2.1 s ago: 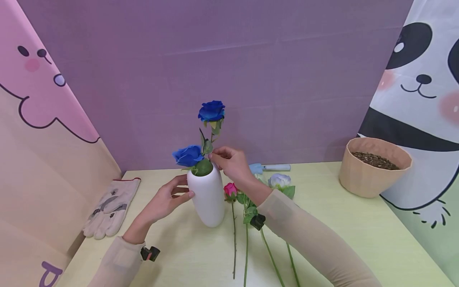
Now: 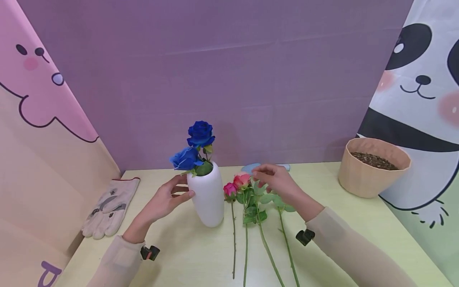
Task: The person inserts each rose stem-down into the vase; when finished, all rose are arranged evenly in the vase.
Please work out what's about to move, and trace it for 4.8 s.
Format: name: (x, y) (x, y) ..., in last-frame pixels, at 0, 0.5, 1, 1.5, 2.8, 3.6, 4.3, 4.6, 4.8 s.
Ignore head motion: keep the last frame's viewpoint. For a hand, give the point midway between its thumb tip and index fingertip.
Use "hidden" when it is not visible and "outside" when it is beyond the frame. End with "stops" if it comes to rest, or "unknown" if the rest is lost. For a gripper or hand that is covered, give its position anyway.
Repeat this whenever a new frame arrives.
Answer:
pale blue-white rose: (280, 180) (280, 180) (280, 180) (280, 180) (280, 180) (279, 180) (285, 170) (286, 164) (288, 161)
right hand: (261, 171) (273, 181) (281, 195) (287, 207) (288, 220) (286, 216) (288, 203) (287, 196) (288, 192)

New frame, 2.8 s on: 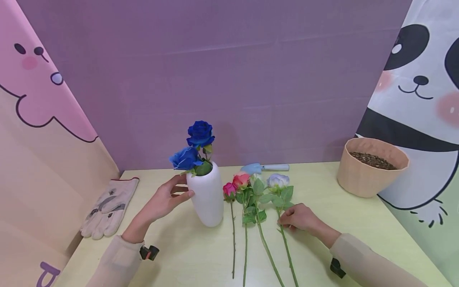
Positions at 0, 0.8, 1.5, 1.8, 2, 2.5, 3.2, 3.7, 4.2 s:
pale blue-white rose: (278, 181) (279, 179) (285, 170) (286, 164) (287, 161) (296, 146) (312, 130) (317, 121) (324, 116)
right hand: (287, 220) (285, 216) (288, 203) (287, 196) (287, 192) (286, 176) (287, 156) (285, 144) (285, 135)

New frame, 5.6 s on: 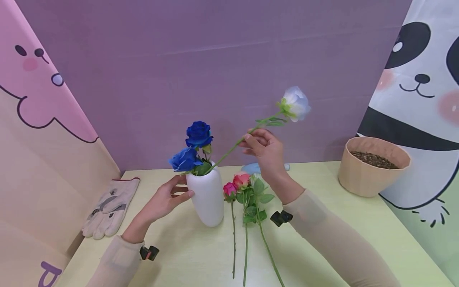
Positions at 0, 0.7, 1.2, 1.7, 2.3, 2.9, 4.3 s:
pale blue-white rose: (295, 104) (279, 98) (268, 98) (260, 98) (246, 102) (240, 106) (228, 107)
right hand: (254, 134) (240, 137) (235, 139) (232, 139) (224, 145) (222, 149) (220, 152)

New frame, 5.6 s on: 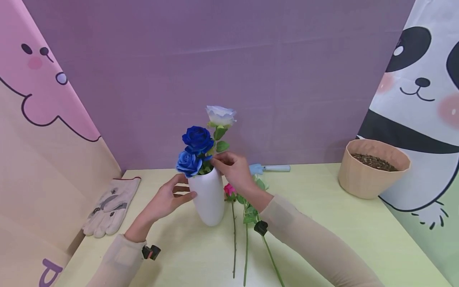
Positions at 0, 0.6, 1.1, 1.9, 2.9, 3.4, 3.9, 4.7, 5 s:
pale green-white rose: hidden hidden hidden (257, 179) (257, 179) (257, 179) (257, 179) (266, 167) (269, 158)
right hand: (220, 160) (229, 163) (240, 172) (258, 191) (267, 213) (267, 218) (266, 216) (270, 200) (271, 192)

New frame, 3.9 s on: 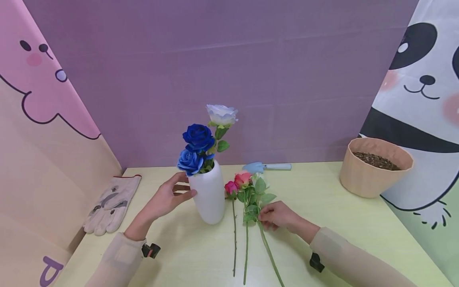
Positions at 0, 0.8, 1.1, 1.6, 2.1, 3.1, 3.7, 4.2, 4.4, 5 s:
pale green-white rose: (257, 178) (266, 166) (270, 156) (288, 140) (304, 125) (317, 114) (321, 110) (298, 113) (291, 112) (281, 106)
right hand: (266, 215) (270, 199) (271, 191) (275, 176) (277, 157) (278, 136) (276, 132) (259, 141) (252, 142) (243, 140)

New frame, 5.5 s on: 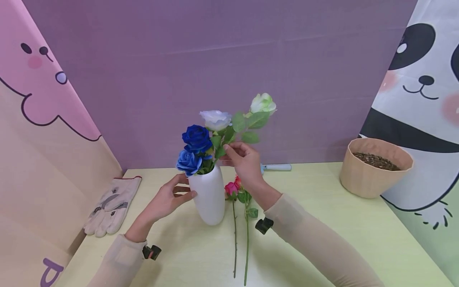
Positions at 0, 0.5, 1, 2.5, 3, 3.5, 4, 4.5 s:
pale green-white rose: (263, 104) (266, 107) (264, 106) (234, 107) stops
right hand: (234, 147) (234, 149) (232, 151) (223, 153) (223, 157) (227, 160) (241, 171) (250, 190)

